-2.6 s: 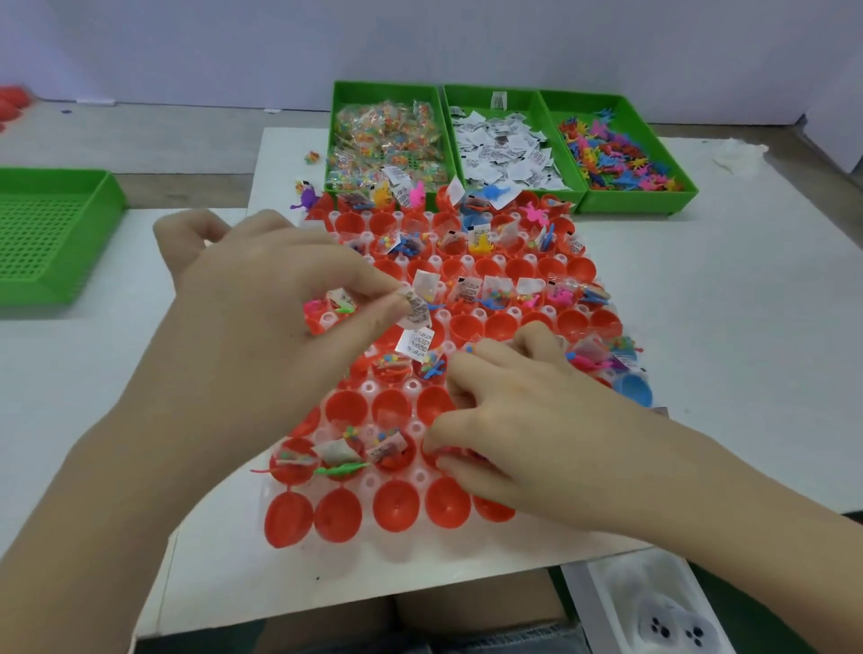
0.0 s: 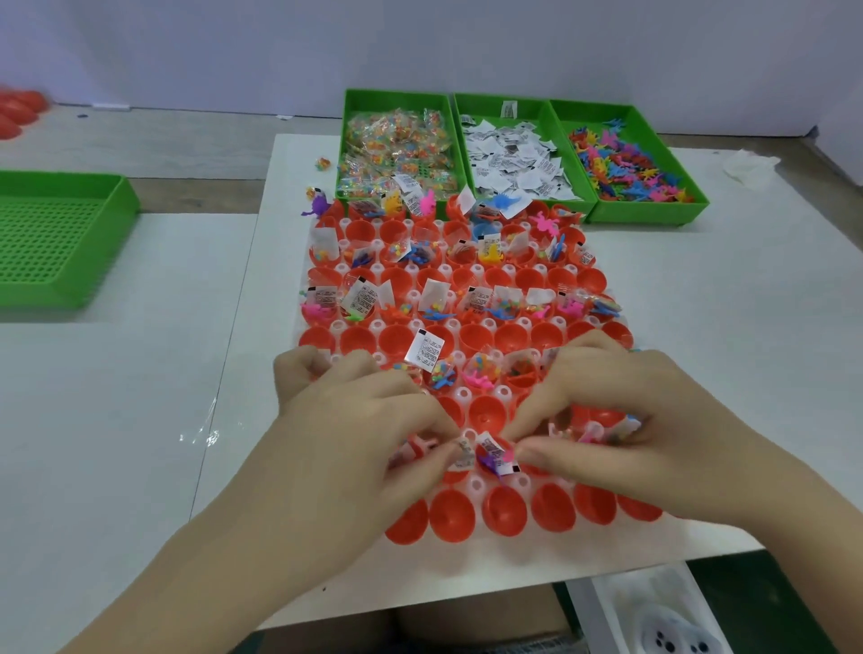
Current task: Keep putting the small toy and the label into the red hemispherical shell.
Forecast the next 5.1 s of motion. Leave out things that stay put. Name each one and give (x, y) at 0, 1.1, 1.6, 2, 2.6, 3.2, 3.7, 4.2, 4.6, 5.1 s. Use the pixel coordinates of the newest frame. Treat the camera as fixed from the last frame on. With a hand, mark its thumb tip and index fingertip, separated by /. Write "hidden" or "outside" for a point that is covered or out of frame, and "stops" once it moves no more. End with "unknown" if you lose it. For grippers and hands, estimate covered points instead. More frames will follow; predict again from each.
small white printed label: (461, 453) (441, 454) stops
left hand: (474, 446)/(457, 458) (434, 462)/(451, 456) (434, 438)/(454, 439) (513, 492)/(513, 495) (495, 490)/(498, 481) (528, 475)/(514, 467) (561, 453)/(540, 470) (578, 435)/(556, 444) unknown
right hand: (509, 457)/(504, 449) (456, 462)/(470, 466) (523, 433)/(543, 421) (528, 458)/(525, 455) (546, 474)/(500, 467) (625, 448)/(594, 437) (631, 468)/(589, 424) (687, 438)/(644, 415) (727, 455)/(682, 429) (709, 428)/(688, 383)

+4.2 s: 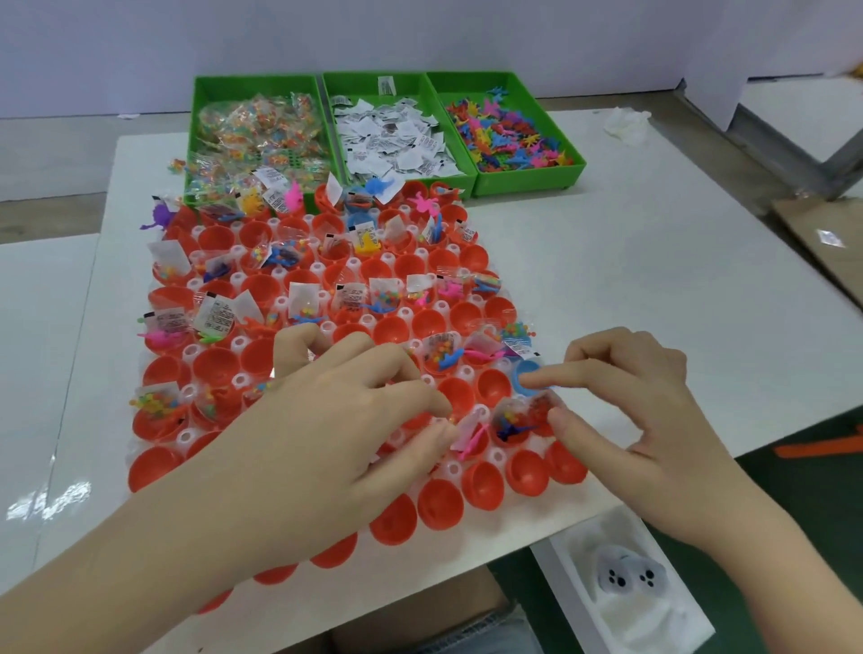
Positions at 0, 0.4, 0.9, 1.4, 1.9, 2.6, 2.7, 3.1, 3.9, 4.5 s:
white paper label with black corner mark: hidden hidden hidden hidden (285, 305) (274, 301) (290, 277) (300, 342) (295, 360) (291, 374)
right hand: (551, 409)/(511, 393) (594, 417)/(553, 398) (578, 393)/(554, 352) (550, 342)/(520, 310) (268, 316)/(254, 303) (271, 299)/(280, 297) (300, 273)/(299, 269) (315, 332)/(289, 334) (296, 372)/(303, 377) (290, 364)/(272, 365)

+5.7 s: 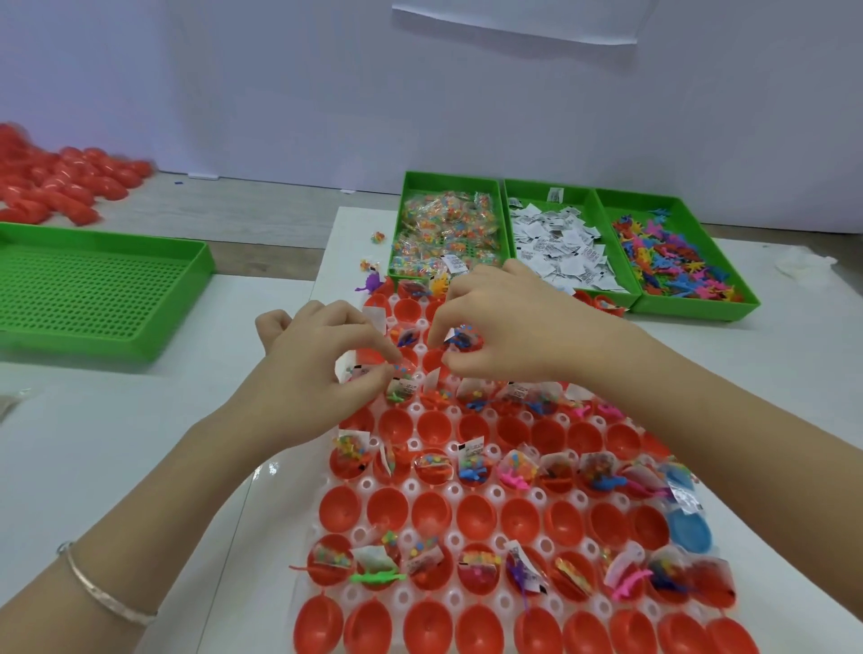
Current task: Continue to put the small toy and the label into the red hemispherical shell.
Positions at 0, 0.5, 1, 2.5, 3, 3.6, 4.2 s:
left hand: (396, 366)/(404, 368) (373, 359)/(376, 367) (366, 299)/(381, 291) (358, 287)/(373, 280) (386, 284)/(383, 281) (386, 271)/(382, 247) (374, 282)/(379, 263)
right hand: (430, 352)/(421, 343) (471, 316)/(458, 315) (437, 320)/(437, 321) (409, 275)/(410, 275) (413, 286)/(406, 272) (438, 271)/(436, 271) (455, 268)/(453, 264)

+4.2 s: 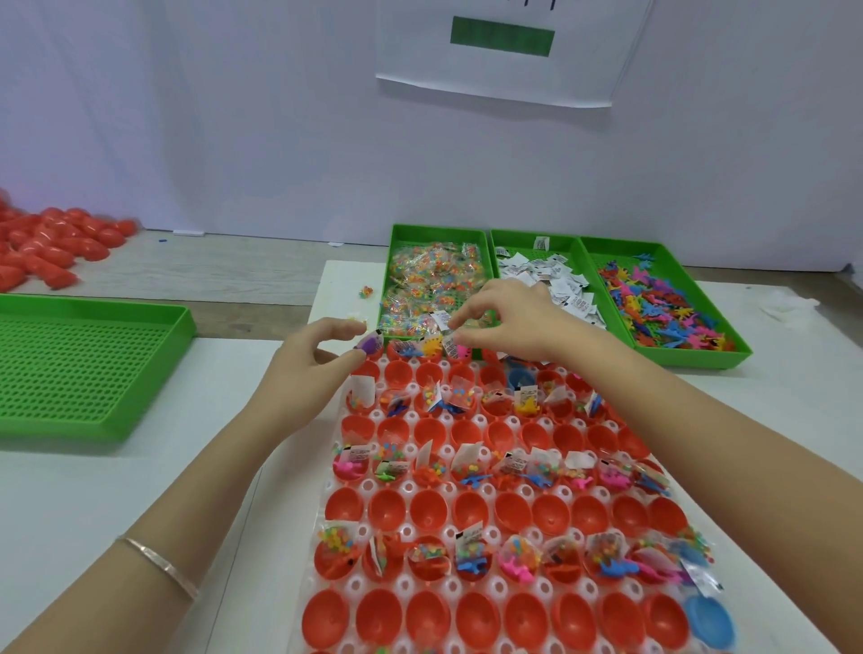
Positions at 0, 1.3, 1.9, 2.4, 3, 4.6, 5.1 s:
left hand: (363, 346)/(367, 325) (314, 339)/(306, 316) (312, 342)/(302, 319) (312, 342)/(305, 319) (313, 341)/(310, 320) (318, 345)/(311, 321) (323, 351)/(315, 323)
right hand: (446, 329)/(443, 323) (452, 337)/(457, 339) (454, 338)/(456, 337) (449, 329)/(447, 331) (505, 345)/(505, 328) (529, 332)/(502, 308) (510, 354)/(519, 353)

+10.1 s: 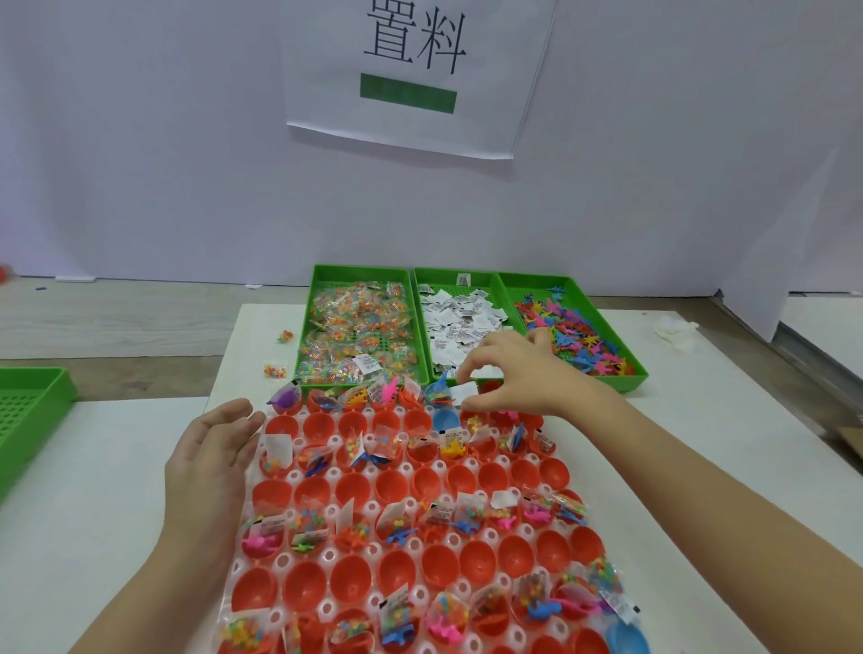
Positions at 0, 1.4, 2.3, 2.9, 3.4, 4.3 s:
white paper slip: (462, 392) (478, 378) (472, 384) stops
small clear candy packet: (483, 441) (483, 441) (483, 441) (483, 441) (482, 434) (495, 386)
right hand: (455, 398)/(454, 380) (468, 371)/(458, 363) (478, 388)/(448, 382) (481, 366)/(453, 353) (468, 427)/(457, 412) (501, 390)/(508, 389)

